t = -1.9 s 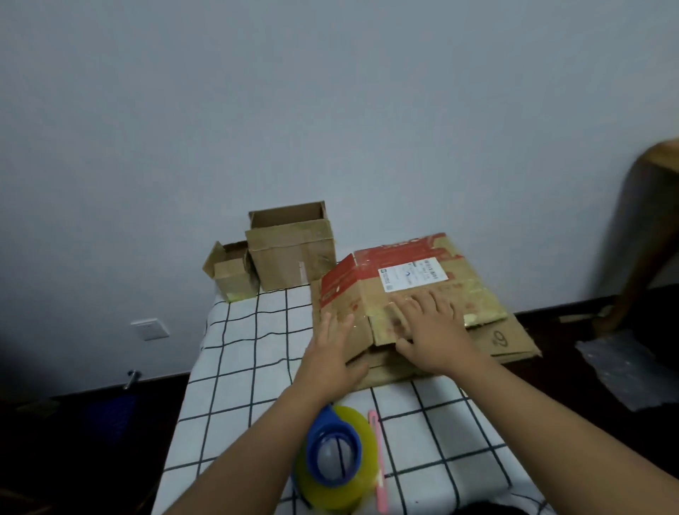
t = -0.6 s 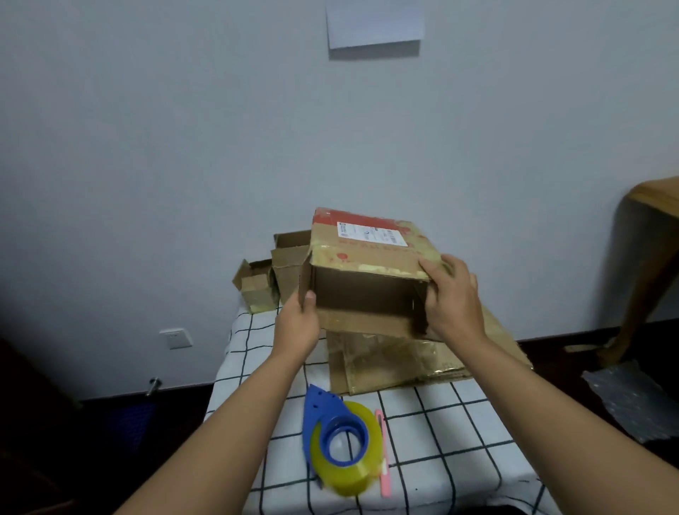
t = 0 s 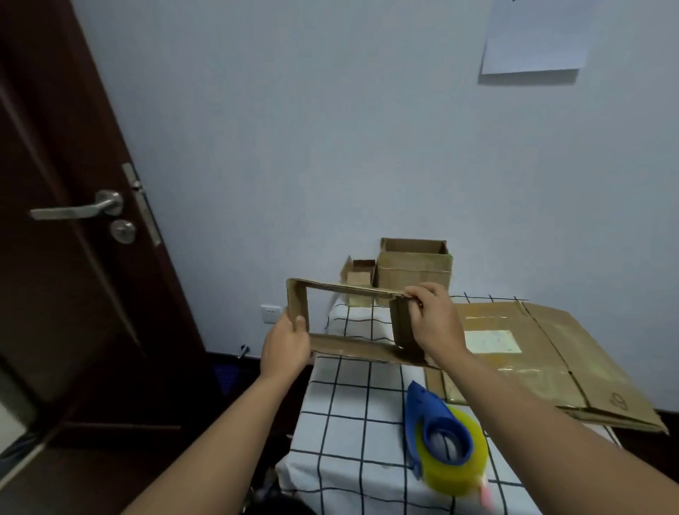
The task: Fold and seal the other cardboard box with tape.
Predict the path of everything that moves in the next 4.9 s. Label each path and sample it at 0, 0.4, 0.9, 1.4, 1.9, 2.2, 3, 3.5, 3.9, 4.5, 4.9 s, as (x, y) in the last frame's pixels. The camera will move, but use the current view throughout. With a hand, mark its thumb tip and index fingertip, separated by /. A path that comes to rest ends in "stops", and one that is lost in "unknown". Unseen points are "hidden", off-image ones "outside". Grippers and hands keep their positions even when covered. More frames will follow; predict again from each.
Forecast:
cardboard box with red print: (355, 319) (337, 319) (356, 314) (374, 326) (373, 319) (374, 318) (373, 321) (374, 323) stops
left hand: (298, 314)/(303, 313) (282, 328)/(285, 327) (305, 285)/(312, 294) (346, 324)/(324, 300) (343, 318)/(325, 300) (344, 317)/(334, 317) (327, 308)/(313, 300) (341, 305)/(330, 267) (366, 326)/(344, 294) (363, 332)/(347, 292) (364, 332)/(348, 294)
right hand: (413, 299)/(406, 288) (383, 318)/(413, 293) (408, 316)/(412, 293) (417, 322)/(421, 303) (416, 310)/(418, 294) (416, 300)/(415, 292) (416, 295)/(429, 274) (414, 295)/(418, 286) (414, 297)/(407, 282) (364, 317)/(367, 293) (373, 324)/(387, 286)

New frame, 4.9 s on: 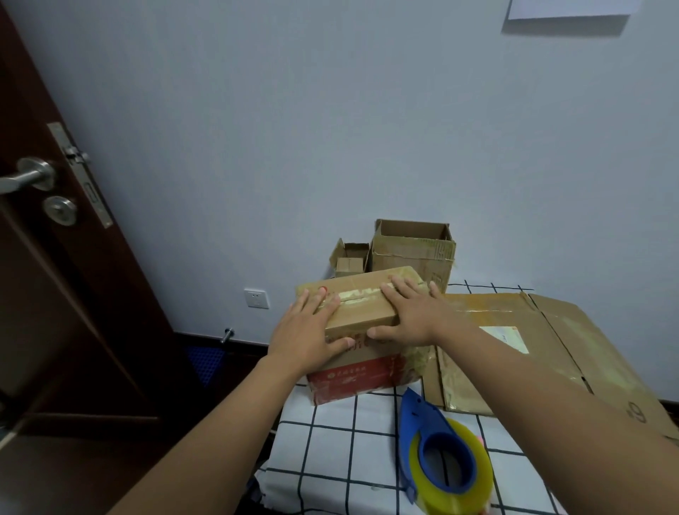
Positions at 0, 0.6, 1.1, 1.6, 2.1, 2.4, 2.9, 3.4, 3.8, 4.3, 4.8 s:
cardboard box with red print: (363, 334) (366, 339) (344, 339) (332, 353) (407, 393) (421, 449) (409, 453) (410, 448) stops
blue tape dispenser with yellowish tape roll: (445, 457) (445, 457) (446, 449) (469, 403) (496, 271) (455, 325) (432, 374) (430, 371) (431, 362) (425, 342) (423, 331)
left hand: (355, 337)/(338, 290) (352, 331)/(334, 286) (325, 334)/(294, 289) (315, 342)/(285, 297) (372, 371)/(360, 310) (380, 426)/(382, 355) (329, 345)/(351, 321) (369, 342)/(386, 335) (361, 326)/(373, 328) (350, 329)/(364, 329) (350, 337)/(356, 328)
right hand: (366, 328)/(384, 280) (413, 357)/(421, 343) (394, 472)/(427, 457) (432, 420)/(451, 422) (493, 312)/(516, 299) (466, 365)/(486, 353) (448, 412)/(436, 368) (447, 411)/(434, 365) (456, 385)/(447, 354) (429, 361)/(410, 299) (426, 326)/(407, 289)

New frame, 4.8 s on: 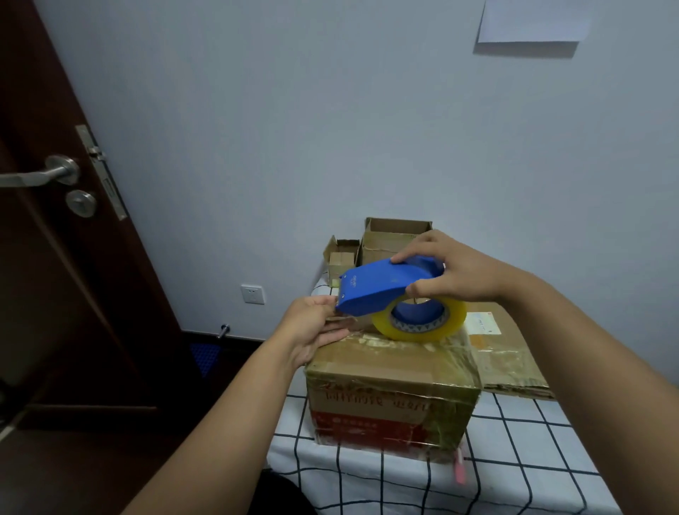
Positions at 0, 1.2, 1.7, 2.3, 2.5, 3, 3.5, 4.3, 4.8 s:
blue tape dispenser with yellowish tape roll: (401, 297) (421, 312) (409, 315) (403, 316) (402, 318) (404, 319) (406, 319) (408, 315) (449, 319)
left hand: (341, 310)/(347, 303) (343, 320)/(352, 311) (329, 313)/(334, 315) (295, 325)/(300, 325) (298, 329)/(304, 330) (308, 338)/(316, 341) (356, 367)/(321, 313) (367, 358)/(345, 305) (367, 360)/(354, 314)
right hand: (403, 291)/(388, 264) (405, 305)/(390, 276) (388, 310)/(371, 283) (375, 313)/(359, 288) (377, 312)/(360, 289) (381, 310)/(364, 286) (381, 308)/(365, 284) (383, 309)/(366, 283) (424, 313)/(402, 289)

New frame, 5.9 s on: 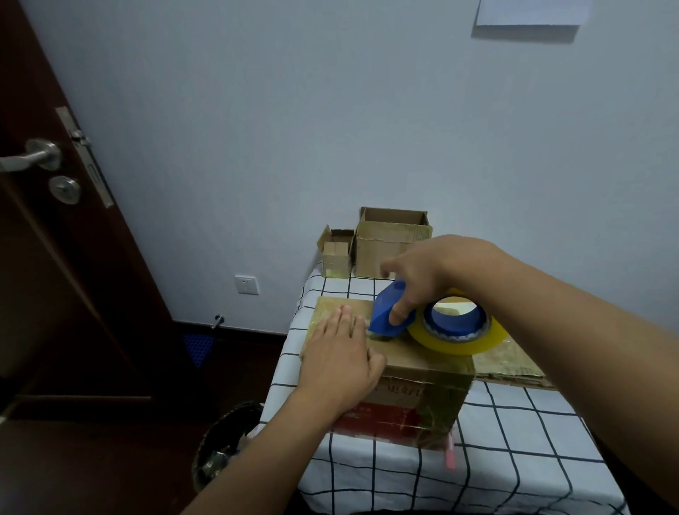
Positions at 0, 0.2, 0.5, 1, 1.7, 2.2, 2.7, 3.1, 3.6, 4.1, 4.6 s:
cardboard box with red print: (393, 377) (392, 377) (392, 377) (397, 371) (398, 372) (399, 369) (392, 367) (404, 366) stops
blue tape dispenser with yellowish tape roll: (437, 316) (436, 315) (447, 312) (516, 330) (523, 325) (521, 346) (516, 348) (523, 354) (520, 366) stops
left hand: (373, 341)/(361, 304) (379, 340)/(363, 301) (384, 338)/(362, 301) (391, 342)/(379, 303) (403, 338)/(396, 307) (415, 343)/(409, 313) (494, 375)/(429, 308) (486, 368)/(459, 310) (485, 366)/(460, 310) (488, 370)/(460, 310) (490, 373)/(461, 309)
right hand: (389, 324)/(391, 283) (387, 325)/(383, 288) (403, 314)/(379, 281) (474, 325)/(446, 286) (495, 317)/(466, 269) (496, 347)/(465, 295) (491, 343)/(469, 294) (505, 351)/(484, 301) (516, 364)/(499, 309) (517, 369)/(508, 327) (527, 371)/(510, 341)

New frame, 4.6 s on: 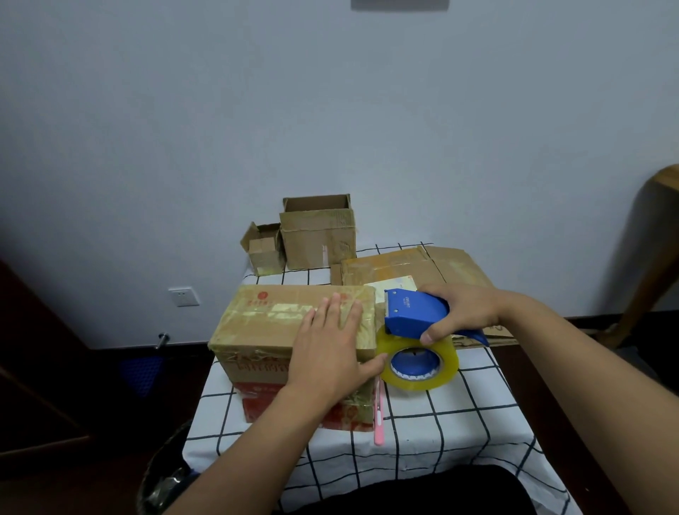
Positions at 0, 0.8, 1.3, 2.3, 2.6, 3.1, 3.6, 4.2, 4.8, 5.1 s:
blue tape dispenser with yellowish tape roll: (418, 336) (422, 335) (437, 323) (476, 341) (474, 337) (458, 355) (447, 342) (452, 369) (449, 390) (446, 399)
left hand: (389, 348)/(360, 289) (387, 347)/(360, 288) (387, 346)/(360, 289) (389, 348)/(371, 291) (388, 351)/(375, 295) (386, 352)/(380, 299) stops
right hand: (422, 339)/(412, 312) (420, 317)/(418, 322) (428, 297)/(419, 297) (469, 346)/(428, 289) (460, 339)/(423, 291) (433, 360)/(398, 326) (430, 345)/(428, 289) (427, 384)/(434, 332) (418, 404)/(431, 381) (402, 317)/(396, 325)

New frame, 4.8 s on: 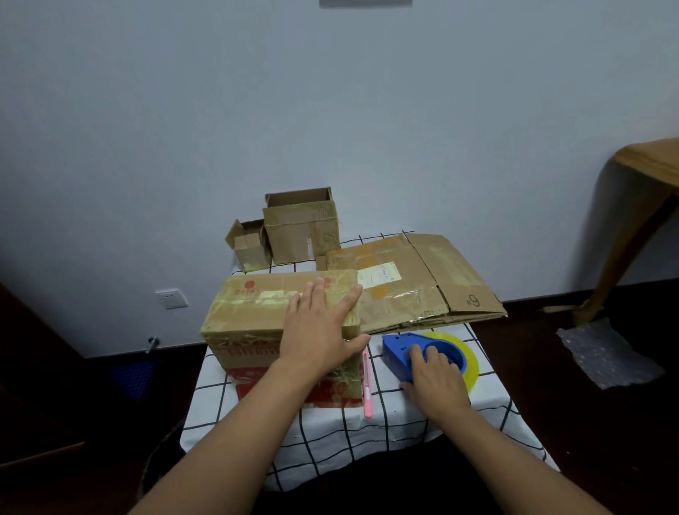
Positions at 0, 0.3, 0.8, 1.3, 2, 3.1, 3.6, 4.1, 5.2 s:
cardboard box with red print: (286, 338) (286, 337) (285, 337) (286, 336) (286, 339) (264, 323) (250, 323) stops
left hand: (371, 331)/(359, 279) (370, 331)/(359, 279) (368, 331)/(359, 278) (370, 335)/(329, 272) (369, 333)/(331, 272) (269, 351)/(275, 311) (253, 355)/(254, 311) (245, 354)/(256, 314) (252, 350)/(248, 305)
right hand: (403, 377)/(413, 355) (382, 295)/(377, 303) (360, 307)/(364, 299) (344, 289)/(359, 314) (344, 281)/(361, 305) (275, 356)/(278, 310) (265, 350)/(298, 341) (260, 358)/(282, 318) (256, 359)/(264, 302)

